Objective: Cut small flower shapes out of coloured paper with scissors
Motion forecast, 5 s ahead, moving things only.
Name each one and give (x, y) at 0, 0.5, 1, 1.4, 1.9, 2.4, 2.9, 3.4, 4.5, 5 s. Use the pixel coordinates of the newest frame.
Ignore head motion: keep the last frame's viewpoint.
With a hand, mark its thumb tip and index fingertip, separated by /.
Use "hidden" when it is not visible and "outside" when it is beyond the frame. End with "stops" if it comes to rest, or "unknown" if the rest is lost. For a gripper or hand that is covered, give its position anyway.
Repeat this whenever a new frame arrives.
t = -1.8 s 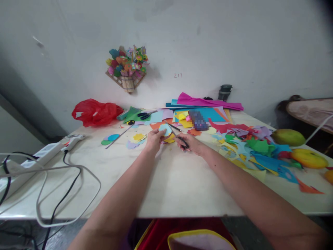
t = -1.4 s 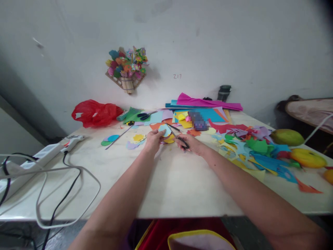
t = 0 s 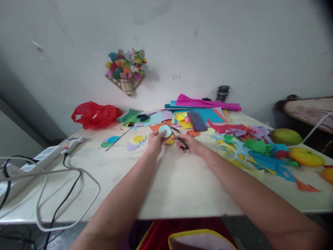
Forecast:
black-handled scissors: (179, 140) (178, 138) (177, 139) (176, 139) (175, 139) (174, 139) (174, 139) (174, 139) (183, 131) (182, 131)
light blue paper flower: (165, 131) (165, 131) (166, 130) (166, 130) (167, 130) (167, 130) (167, 131) (167, 131) (169, 134) (173, 141)
left hand: (168, 130)/(165, 131) (168, 129)/(165, 132) (167, 129)/(166, 132) (167, 130)/(166, 133) (168, 129)/(167, 135) (169, 130)/(168, 136) (170, 131)/(167, 136) (169, 131)/(168, 137) (171, 134)/(168, 135) (176, 140)/(173, 142)
right hand: (172, 142)/(173, 142) (172, 140)/(174, 143) (170, 139)/(174, 143) (169, 138)/(173, 143) (169, 134)/(170, 142) (168, 134)/(171, 142) (168, 134)/(171, 142) (166, 138)/(170, 142) (176, 135)/(178, 130) (178, 138)/(178, 130)

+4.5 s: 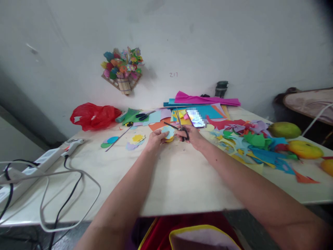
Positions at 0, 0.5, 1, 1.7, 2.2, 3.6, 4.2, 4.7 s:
black-handled scissors: (181, 128) (180, 129) (179, 130) (179, 129) (181, 130) (180, 135) stops
light blue paper flower: (168, 132) (172, 138) (175, 142) (173, 139) (173, 136) (163, 129) stops
left hand: (170, 132)/(167, 134) (174, 138)/(172, 140) (177, 142)/(173, 143) (175, 139)/(171, 140) (177, 137)/(173, 137) (165, 129)/(164, 129) stops
right hand: (174, 133)/(177, 128) (176, 135)/(177, 128) (176, 139)/(175, 130) (174, 134)/(176, 127) (174, 131)/(179, 126) (175, 136)/(178, 139) (173, 139)/(177, 141) (173, 138)/(176, 142)

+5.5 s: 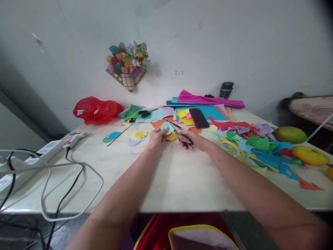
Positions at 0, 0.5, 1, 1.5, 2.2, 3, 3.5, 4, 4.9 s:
right hand: (175, 137)/(178, 140) (176, 135)/(178, 139) (176, 136)/(179, 139) (176, 137)/(179, 140) (176, 139)/(178, 140) (176, 144)/(177, 138) (173, 140)/(176, 137) (171, 135)/(175, 137) (169, 131)/(173, 137)

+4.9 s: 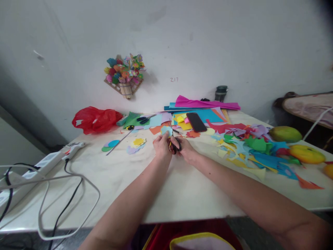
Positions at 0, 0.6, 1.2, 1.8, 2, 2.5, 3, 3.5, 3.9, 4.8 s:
black-handled scissors: (174, 140) (174, 140) (174, 140) (176, 138) (178, 138) (182, 137) (179, 135) (179, 133) (181, 132) (177, 139)
light blue paper flower: (166, 131) (167, 131) (167, 131) (165, 132) (165, 132) (168, 139) (176, 148) (173, 143) (172, 141) (162, 132)
left hand: (169, 131)/(166, 138) (169, 130)/(165, 139) (169, 132)/(167, 138) (168, 132)/(164, 135) (167, 132)/(164, 133) (169, 140)/(167, 139) (178, 150)/(175, 148) (175, 145)/(174, 143) (174, 141)/(173, 139) (164, 133)/(162, 134)
right hand: (167, 137)/(172, 143) (168, 136)/(172, 143) (167, 137)/(171, 143) (169, 136)/(173, 140) (171, 138)/(175, 141) (176, 142)/(179, 141) (176, 144)/(176, 135) (173, 139)/(176, 132) (173, 136)/(178, 130) (169, 141)/(174, 140)

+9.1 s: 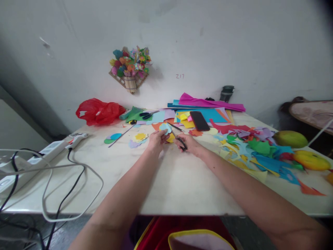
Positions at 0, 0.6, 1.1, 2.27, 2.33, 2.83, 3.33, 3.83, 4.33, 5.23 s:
black-handled scissors: (178, 139) (179, 139) (179, 139) (178, 138) (178, 138) (177, 137) (176, 138) (177, 138) (179, 136) (184, 131)
light blue paper flower: (165, 128) (165, 129) (165, 129) (166, 128) (166, 128) (167, 129) (168, 130) (168, 130) (171, 133) (176, 140)
right hand: (169, 143)/(176, 142) (170, 143)/(175, 142) (171, 141)/(175, 141) (170, 142)/(173, 140) (170, 142)/(173, 140) (168, 140)/(174, 140) (170, 138)/(173, 140) (168, 140)/(173, 139) (170, 138)/(175, 138) (178, 136)/(181, 131)

